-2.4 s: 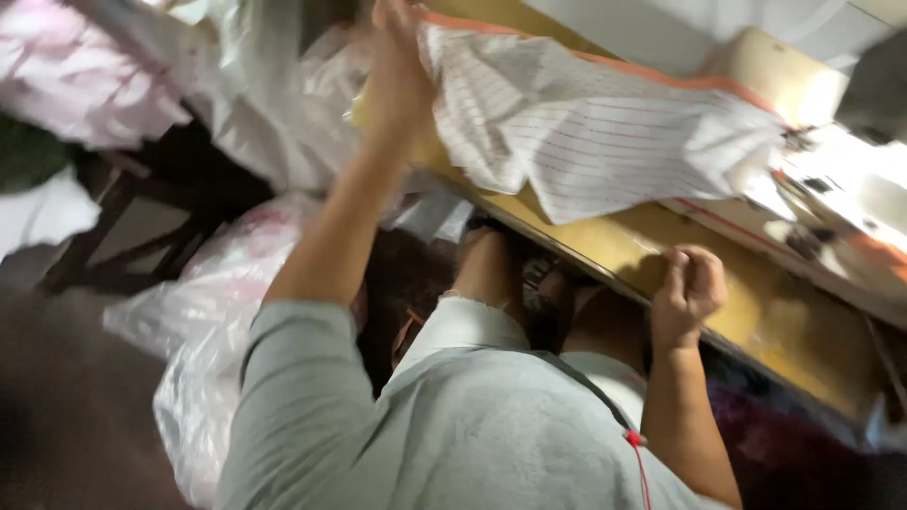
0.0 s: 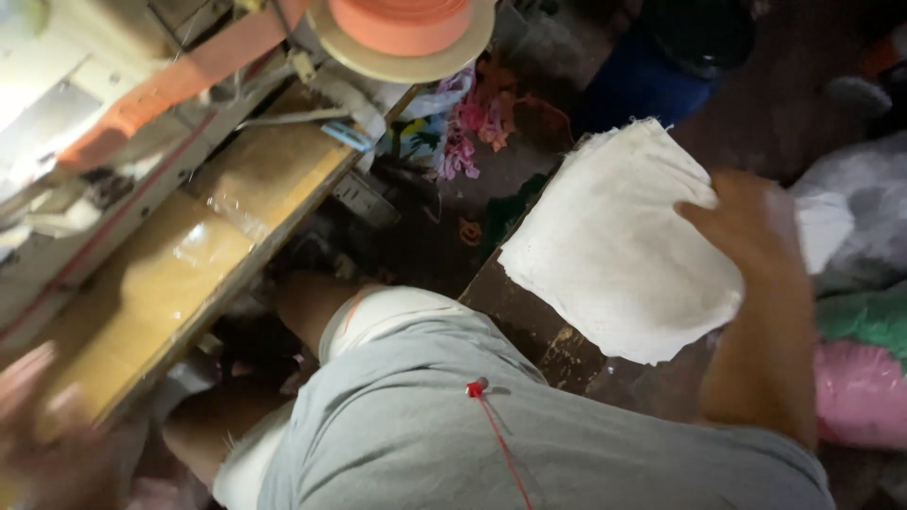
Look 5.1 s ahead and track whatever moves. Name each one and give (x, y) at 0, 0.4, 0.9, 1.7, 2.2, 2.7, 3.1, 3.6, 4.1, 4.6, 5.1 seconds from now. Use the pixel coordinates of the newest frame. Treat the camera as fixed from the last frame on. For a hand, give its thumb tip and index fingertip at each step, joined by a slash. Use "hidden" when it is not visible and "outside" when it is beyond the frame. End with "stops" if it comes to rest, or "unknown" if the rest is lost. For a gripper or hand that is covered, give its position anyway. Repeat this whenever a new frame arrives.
stack of dotted white fabric pieces: (624, 241) (504, 374) outside (246, 455) (229, 452) (226, 443) stops
white fabric piece with red dots: hidden hidden hidden hidden hidden (179, 454) outside outside outside (38, 312) outside
left hand: (65, 387)/(50, 357) (421, 251)/(452, 227) (68, 404)/(94, 359) outside outside (125, 509)/(122, 507) outside (0, 302)/outside outside (60, 367)/(67, 363) outside
right hand: (679, 206)/(712, 205) (534, 370)/(547, 303) (47, 428)/outside (270, 379)/(245, 360) (283, 375)/(253, 371) (230, 411)/(225, 405) outside (89, 320)/(90, 320) (46, 314)/(49, 311) (67, 251)/(83, 254) outside/(6, 294)

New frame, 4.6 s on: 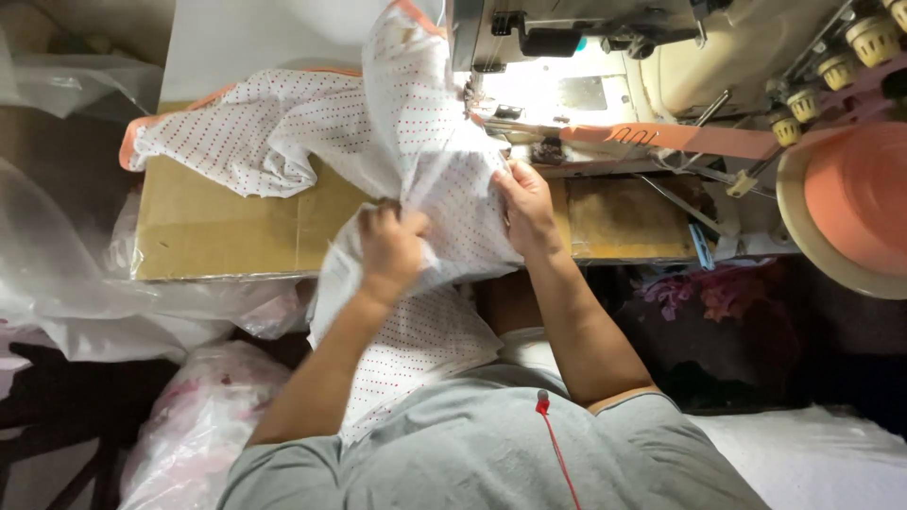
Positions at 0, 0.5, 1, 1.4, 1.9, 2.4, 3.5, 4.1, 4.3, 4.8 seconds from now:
white fabric piece with red dots: (439, 184) (384, 170) (364, 172) (370, 166) (394, 154) (421, 133) hidden hidden (379, 82) (379, 82)
white fabric piece with red dots: hidden hidden hidden hidden hidden hidden hidden (373, 358) (388, 332) (373, 217)
left hand: (420, 226)/(423, 226) (453, 158)/(460, 134) (457, 89)/(421, 49) (459, 176)/(472, 146) (468, 156)/(478, 151) (376, 192)/(390, 198) unknown
right hand: (496, 170)/(499, 179) (457, 169)/(460, 171) (469, 174)/(467, 185) (456, 191)/(452, 201) (464, 190)/(457, 188) (493, 172)/(491, 174) (467, 251)/(468, 261) (399, 375)/(397, 349) (451, 330)/(448, 325) (480, 186)/(475, 168)

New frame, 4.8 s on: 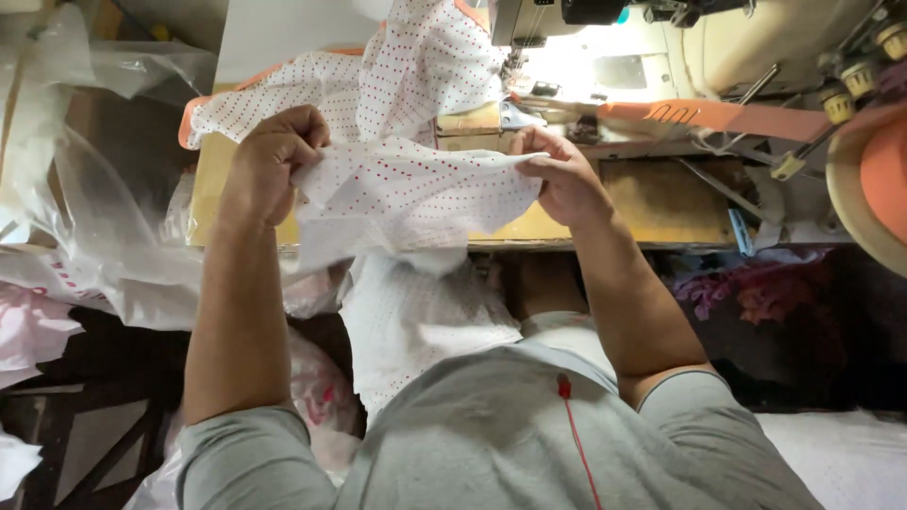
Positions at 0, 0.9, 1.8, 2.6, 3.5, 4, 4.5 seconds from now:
white fabric piece with red dots: (411, 195) (387, 274) (394, 197) (427, 191) (489, 177) (435, 144) (419, 129)
left hand: (314, 166)/(317, 152) (330, 219)/(335, 209) (487, 155)/(494, 122) (501, 135)/(507, 132) (445, 234)/(459, 228) (495, 141)/(504, 113) (499, 72)/(471, 37)
right hand: (515, 168)/(511, 151) (458, 279)/(461, 274) (526, 151)/(535, 147) (506, 159)/(505, 166) (527, 166)/(528, 169) (500, 151)/(493, 146) (498, 156)/(490, 159)

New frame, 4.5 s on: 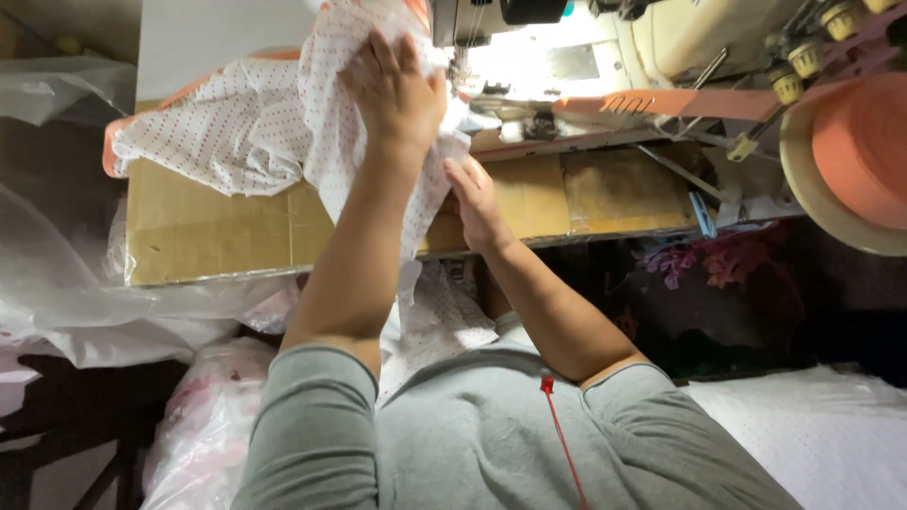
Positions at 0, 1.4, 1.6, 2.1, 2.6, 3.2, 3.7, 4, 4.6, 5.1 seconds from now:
white fabric piece with red dots: (361, 142) (402, 141) (397, 135) (431, 165) (425, 129) (363, 100) (354, 85) (347, 73) (329, 41) (329, 41)
white fabric piece with red dots: hidden hidden hidden hidden hidden hidden hidden hidden (380, 290) (402, 236)
left hand: (439, 74)/(406, 38) (457, 151)/(469, 132) (453, 147)/(467, 124) (403, 215)/(418, 197) (400, 110)/(411, 109) (448, 124)/(432, 80) (374, 174)/(377, 193) (356, 359)/(357, 364) (299, 307)/(292, 297) (366, 174)/(372, 165)
right hand: (448, 163)/(441, 166) (454, 159)/(453, 167) (453, 190)/(457, 205) (475, 165)/(479, 169) (446, 163)/(462, 155) (465, 149)/(466, 163) (464, 258)/(467, 265) (418, 321)/(415, 318) (461, 276)/(462, 276) (410, 190)/(382, 142)

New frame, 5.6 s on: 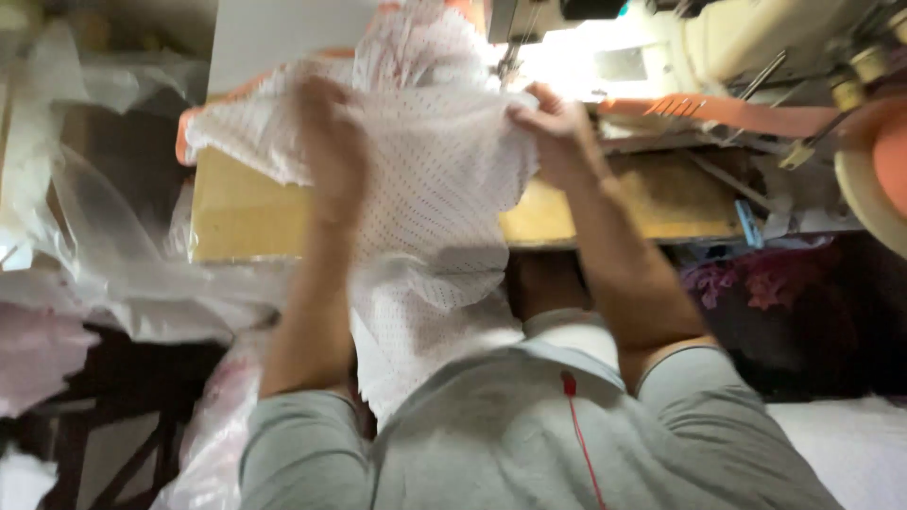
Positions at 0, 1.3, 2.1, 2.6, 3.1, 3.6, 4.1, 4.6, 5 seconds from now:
white fabric piece with red dots: (432, 184) (411, 193) (451, 176) (407, 167) (407, 156) (422, 162) (437, 149) (472, 167) (473, 170)
left hand: (356, 125)/(365, 112) (494, 122)/(486, 88) (443, 128)/(454, 111) (488, 108)/(487, 75) (477, 113)/(484, 122) (495, 134)/(499, 128) (511, 136)/(518, 111) (455, 248)/(474, 235) (437, 241)/(467, 224)
right hand: (503, 121)/(509, 110) (491, 178)/(484, 173) (496, 153)/(494, 152) (505, 144)/(503, 154) (487, 182)/(479, 180) (491, 165)/(503, 172) (499, 162)/(497, 167) (520, 174)/(511, 159) (507, 184)/(512, 185)

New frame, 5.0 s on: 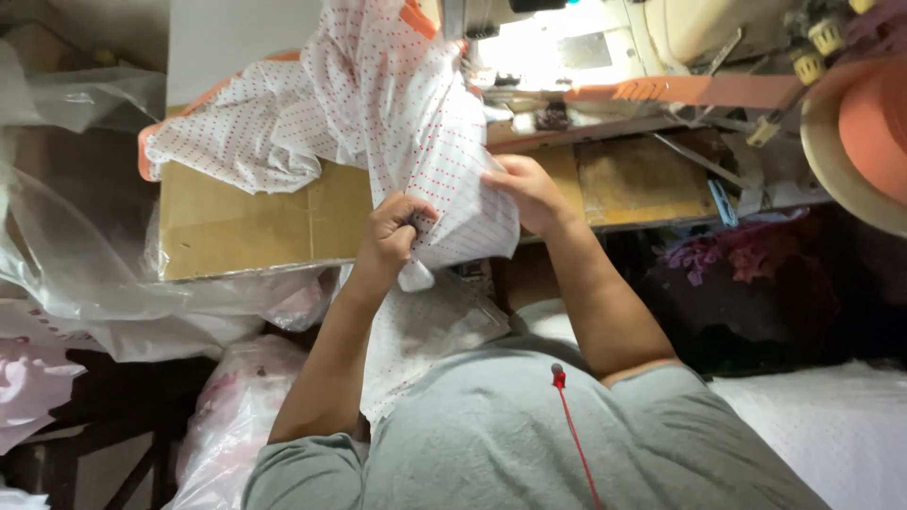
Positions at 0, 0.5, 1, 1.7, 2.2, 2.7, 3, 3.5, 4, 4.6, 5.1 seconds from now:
white fabric piece with red dots: (439, 163) (400, 104) (366, 85) (356, 84) (346, 83) stops
white fabric piece with red dots: hidden hidden hidden (395, 344) (394, 286) (377, 231) (390, 247) (394, 277) (421, 252) (361, 201) (381, 178)
left hand: (409, 238)/(437, 218) (463, 149)/(459, 104) (455, 71)/(427, 35) (372, 343)/(375, 352) (327, 304)/(328, 295) (289, 249)/(277, 233) (396, 195)/(413, 182) (368, 181)/(368, 190) (371, 284)/(384, 268) (456, 143)/(461, 101) (449, 90)/(455, 68)
right hand: (476, 175)/(481, 176) (469, 145)/(462, 142) (480, 142)/(475, 158) (414, 337)/(415, 326) (471, 267)/(456, 255) (499, 174)/(500, 163) (427, 202)/(421, 190) (430, 360)/(417, 366) (444, 185)/(440, 183) (472, 143)/(462, 146) (465, 159)/(458, 153)

